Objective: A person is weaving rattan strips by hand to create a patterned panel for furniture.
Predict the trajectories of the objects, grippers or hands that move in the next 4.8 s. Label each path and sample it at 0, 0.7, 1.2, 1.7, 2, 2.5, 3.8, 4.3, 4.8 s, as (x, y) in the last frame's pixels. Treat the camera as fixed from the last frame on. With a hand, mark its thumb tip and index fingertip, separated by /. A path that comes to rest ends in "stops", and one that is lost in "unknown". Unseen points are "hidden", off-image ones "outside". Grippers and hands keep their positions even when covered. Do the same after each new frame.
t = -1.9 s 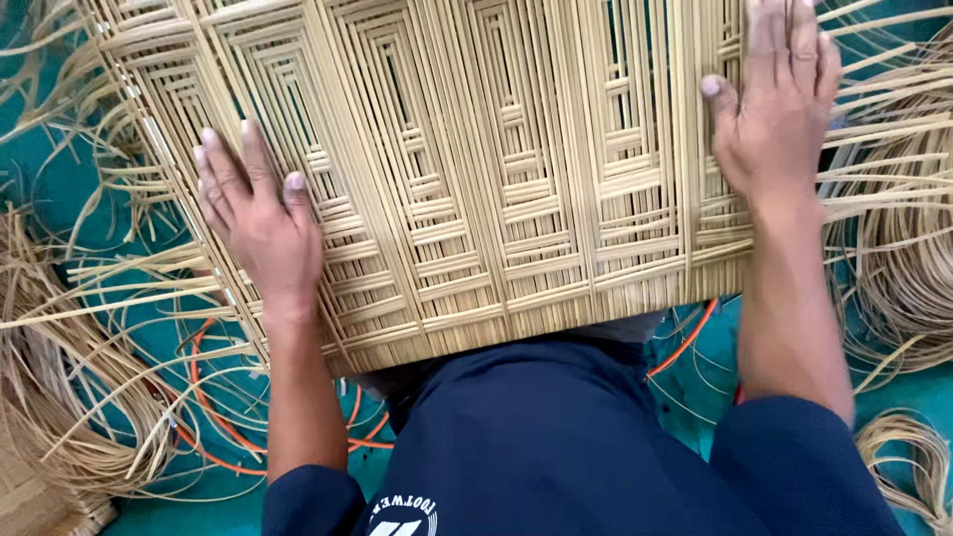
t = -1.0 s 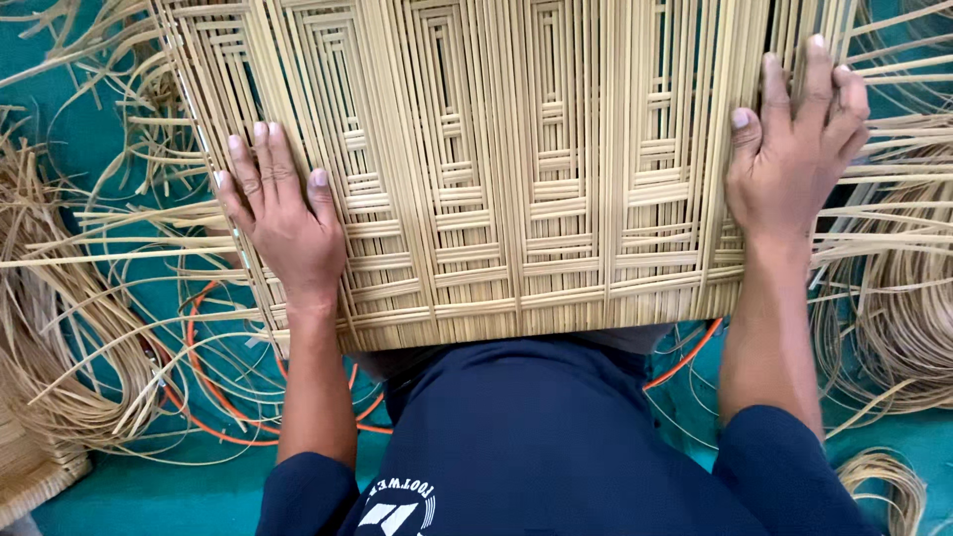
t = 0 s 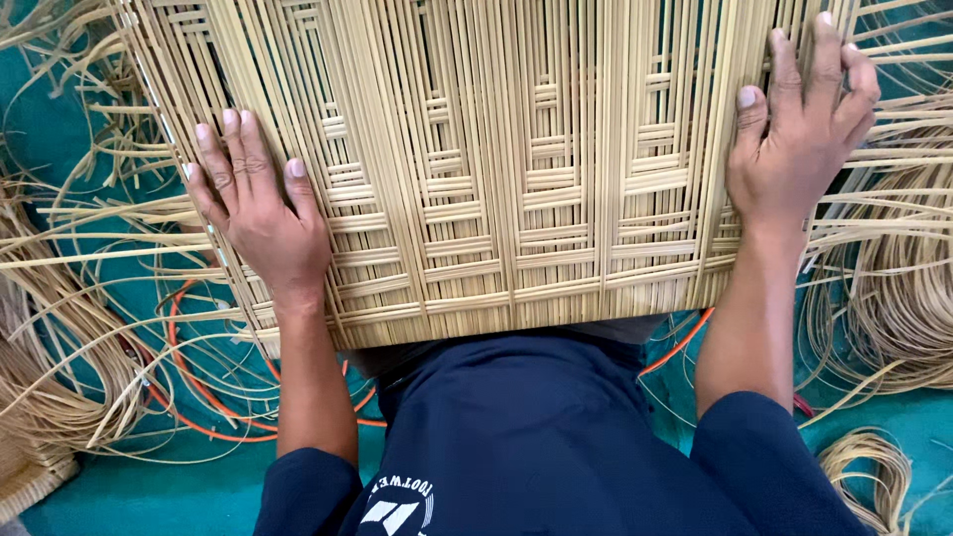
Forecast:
thin tan rattan strip: hidden (478, 102) (425, 77) (425, 48) (430, 49) (484, 48) (450, 37) (453, 15) (470, 14)
left hand: (290, 159)/(245, 115) (348, 153)/(337, 122) (359, 125)/(322, 80) (152, 137)/(153, 130) (153, 139)/(152, 133) (133, 94)/(136, 99) (123, 87)/(125, 96) (119, 76)/(120, 96) (145, 116)/(150, 146)
right hand: (754, 83)/(775, 31) (549, 87)/(552, 66) (542, 45)/(556, 31) (551, 89)/(545, 49) (567, 86)/(545, 45) (726, 99)/(725, 54) unknown

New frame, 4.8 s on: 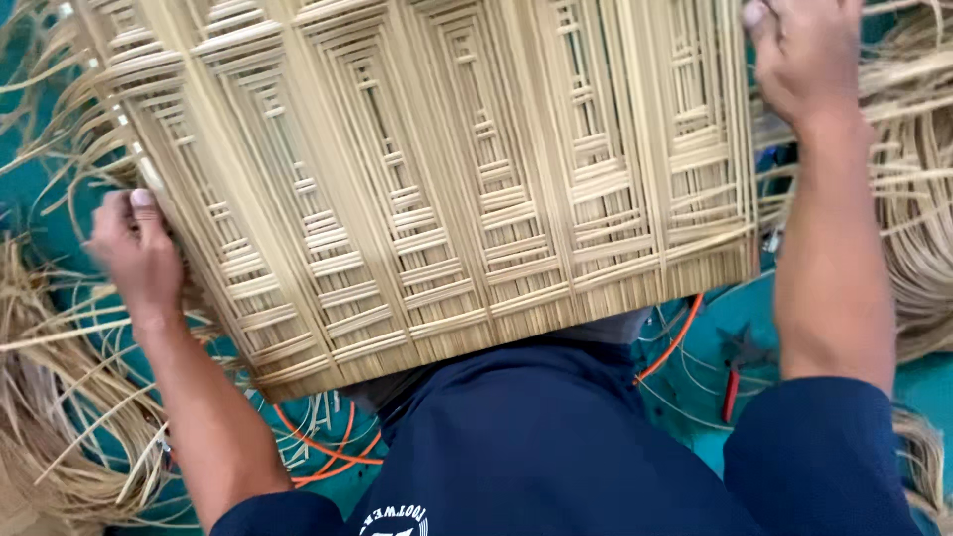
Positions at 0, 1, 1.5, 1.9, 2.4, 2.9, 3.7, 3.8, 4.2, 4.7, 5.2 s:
thin tan rattan strip: hidden (445, 168) (445, 152) (451, 149) (450, 154) (452, 143) (447, 135) (446, 133) (440, 132) (501, 121) (504, 118)
left hand: (139, 193)/(145, 219) (162, 223)/(162, 254) (173, 257)/(168, 246) (170, 249)/(169, 251) (153, 195)/(150, 199) (149, 188)/(147, 193) (152, 196)/(153, 201) (151, 192)/(153, 194) (600, 177)/(609, 127) (616, 164)/(634, 150) (616, 165)/(635, 153)

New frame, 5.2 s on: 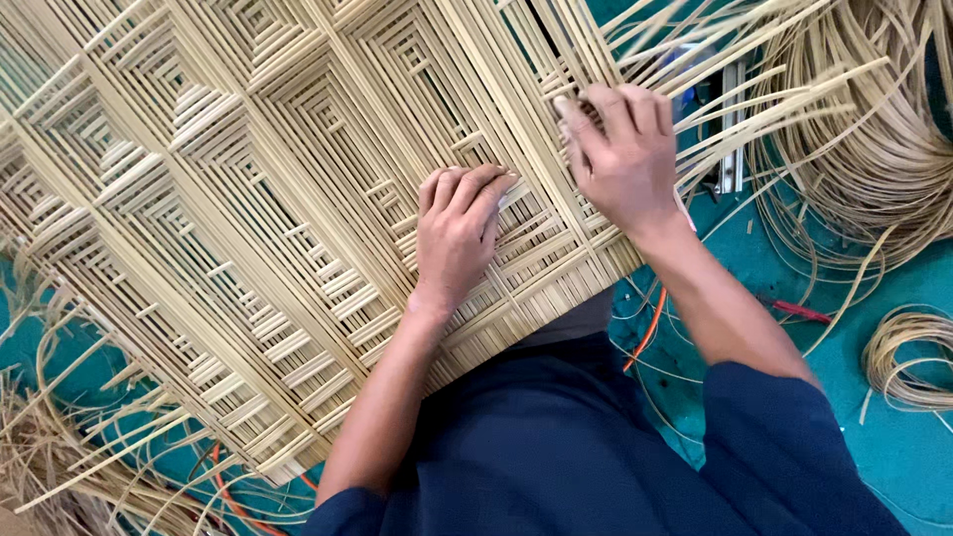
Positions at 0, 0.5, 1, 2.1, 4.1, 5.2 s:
thin tan rattan strip: (380, 185) (357, 191) (349, 196) (317, 155) hidden hidden
left hand: (499, 193)/(511, 176) (323, 257)/(333, 237) (94, 345)/(91, 334) (81, 315)/(89, 321) (125, 376)/(128, 382) (149, 386)/(151, 378)
right hand: (567, 122)/(563, 101) (652, 61)/(634, 33) unknown

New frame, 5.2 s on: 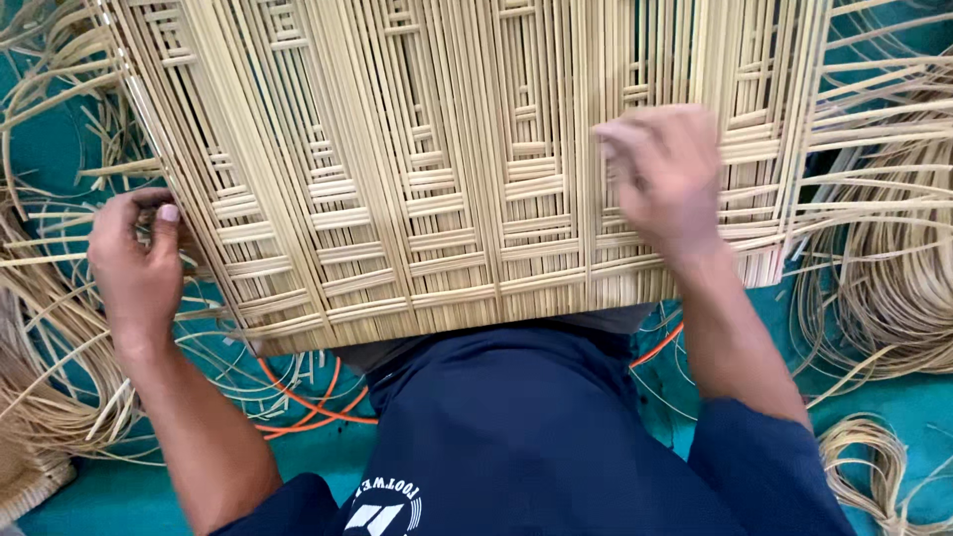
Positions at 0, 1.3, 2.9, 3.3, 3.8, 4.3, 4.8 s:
thin tan rattan strip: (476, 152) (465, 102) (440, 45) (466, 36) (462, 35) hidden hidden
thin tan rattan strip: hidden hidden hidden hidden hidden (429, 180) (481, 153)
left hand: (163, 208)/(167, 200) (119, 96)/(112, 99) (78, 95)/(80, 104) (76, 87)/(86, 107) (146, 170)/(138, 160) (183, 246)/(182, 243) (129, 127)/(127, 127)
right hand: (612, 136)/(601, 128) (550, 113)/(559, 100) unknown

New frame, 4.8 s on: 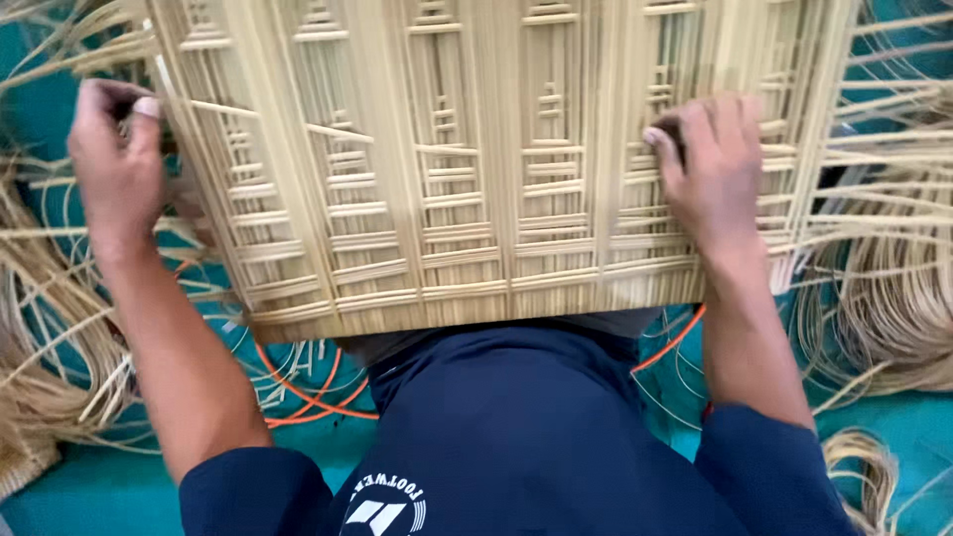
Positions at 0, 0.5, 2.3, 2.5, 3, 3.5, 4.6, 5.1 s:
thin tan rattan strip: (499, 150) (483, 114) (475, 41) (486, 35) (486, 35) hidden hidden hidden
thin tan rattan strip: hidden hidden hidden hidden hidden (453, 221) (494, 83) (549, 99)
left hand: (146, 103)/(144, 103) (132, 82)/(151, 84) (121, 67)/(115, 78) (155, 111)/(144, 99) (181, 166)/(151, 139) (207, 255)/(203, 251) (150, 75)/(147, 85) unknown
right hand: (651, 130)/(666, 126) (668, 119)/(680, 115) unknown

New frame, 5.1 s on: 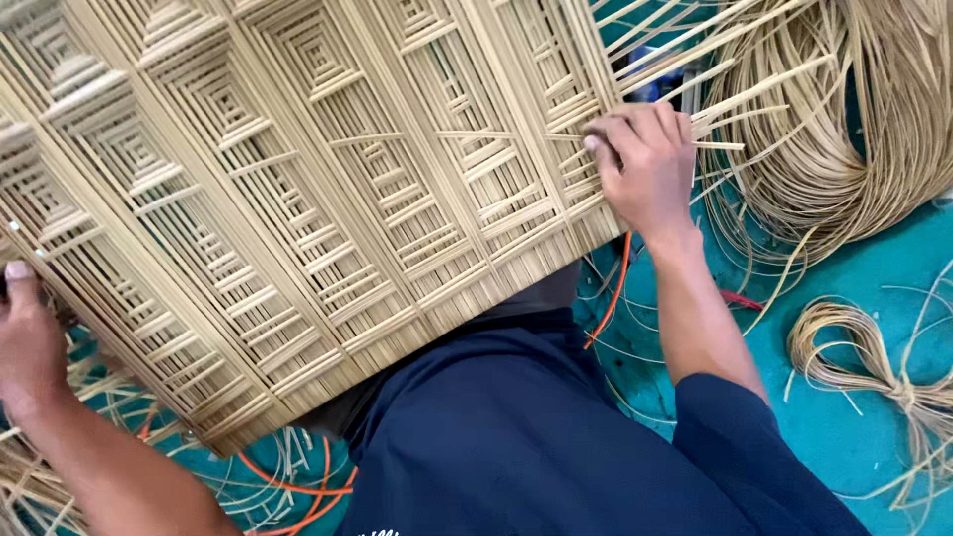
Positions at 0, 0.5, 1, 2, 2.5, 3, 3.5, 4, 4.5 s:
thin tan rattan strip: (357, 140) (362, 141) (364, 144) (332, 162) (305, 126) (304, 114) (301, 115) (274, 115) (273, 115)
right hand: (598, 131)/(596, 126) (647, 139)/(635, 119) (646, 127)/(666, 121) (648, 41)/(657, 40) unknown

